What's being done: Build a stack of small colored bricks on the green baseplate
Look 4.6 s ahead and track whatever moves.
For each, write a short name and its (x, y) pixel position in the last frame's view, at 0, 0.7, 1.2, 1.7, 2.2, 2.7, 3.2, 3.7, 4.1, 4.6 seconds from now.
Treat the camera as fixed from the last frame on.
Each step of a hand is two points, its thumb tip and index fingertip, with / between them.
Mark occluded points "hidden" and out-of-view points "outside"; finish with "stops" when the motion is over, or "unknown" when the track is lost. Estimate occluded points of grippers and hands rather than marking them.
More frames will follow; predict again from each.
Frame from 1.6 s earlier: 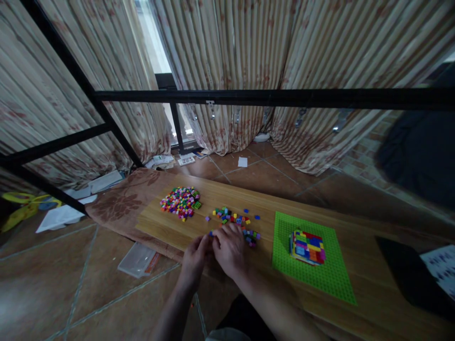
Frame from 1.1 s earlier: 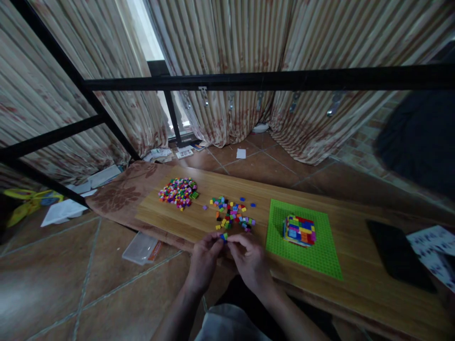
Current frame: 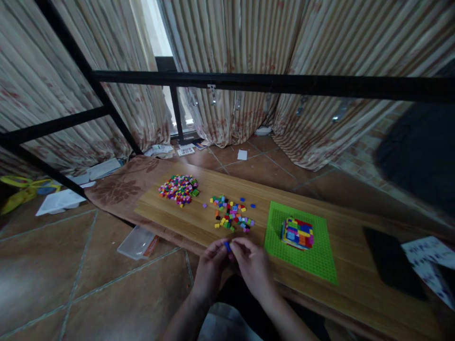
small dark blue brick: (227, 246) (311, 237) (304, 233) (323, 241) (320, 244) (314, 243) (311, 243) (313, 243) (312, 244) (310, 243)
left hand: (229, 249)/(229, 243) (281, 243)/(280, 239) (287, 234)/(288, 229) (291, 238)/(296, 232) (286, 242)/(292, 236) (293, 247)/(300, 238) (304, 244)/(309, 236) (310, 242)/(312, 242) (311, 243)/(311, 244) (308, 242)/(312, 239)
right hand: (234, 243)/(230, 243) (318, 242)/(309, 238) (310, 237)/(301, 234) (329, 247)/(325, 240) (325, 248)/(323, 246) (321, 249)/(315, 243) (319, 247)/(316, 237) (323, 243)/(320, 238) (318, 242)/(315, 240) (319, 243)/(315, 242)

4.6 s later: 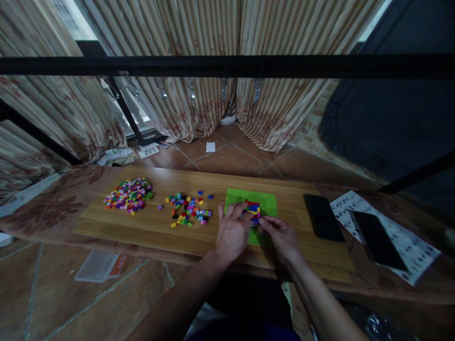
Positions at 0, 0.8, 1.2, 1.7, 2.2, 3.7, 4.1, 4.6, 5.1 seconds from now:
small light blue brick: hidden hidden hidden hidden (175, 200) (255, 215) stops
left hand: (252, 221)/(255, 218) (171, 233)/(175, 228) (167, 226)/(170, 222) (172, 233)/(177, 224) (180, 201)/(177, 202) (235, 212)/(236, 209) (247, 210)/(246, 202) stops
right hand: (260, 220)/(261, 219) (258, 220)/(261, 220) (267, 222)/(270, 222) (245, 238)/(251, 234) (240, 247)/(243, 243) (258, 216)/(253, 212) (257, 217)/(252, 216) (257, 212)/(254, 216) (257, 211)/(255, 216)

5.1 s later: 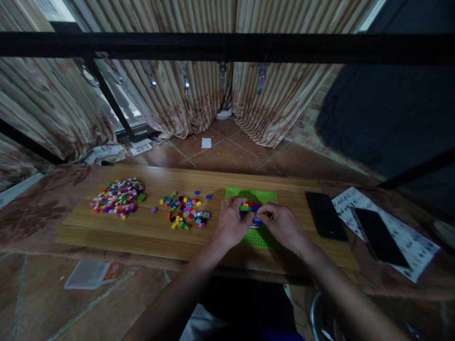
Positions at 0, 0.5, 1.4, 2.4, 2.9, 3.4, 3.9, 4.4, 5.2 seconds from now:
small light blue brick: (188, 205) (188, 205) (188, 205) (178, 214) (217, 251) (254, 219) stops
left hand: (250, 214)/(249, 202) (249, 216)/(248, 202) (168, 245)/(168, 236) (169, 245)/(171, 234) (218, 252)/(218, 252) (237, 230)/(238, 229) (235, 217)/(237, 215) (244, 213)/(243, 204) (245, 214)/(245, 203)
right hand: (259, 213)/(256, 218) (258, 215)/(258, 219) (221, 225)/(221, 226) (182, 218)/(176, 216) (219, 254)/(211, 247) (257, 223)/(253, 217) (256, 222)/(252, 215) (257, 218)/(253, 218) (255, 214)/(251, 217)

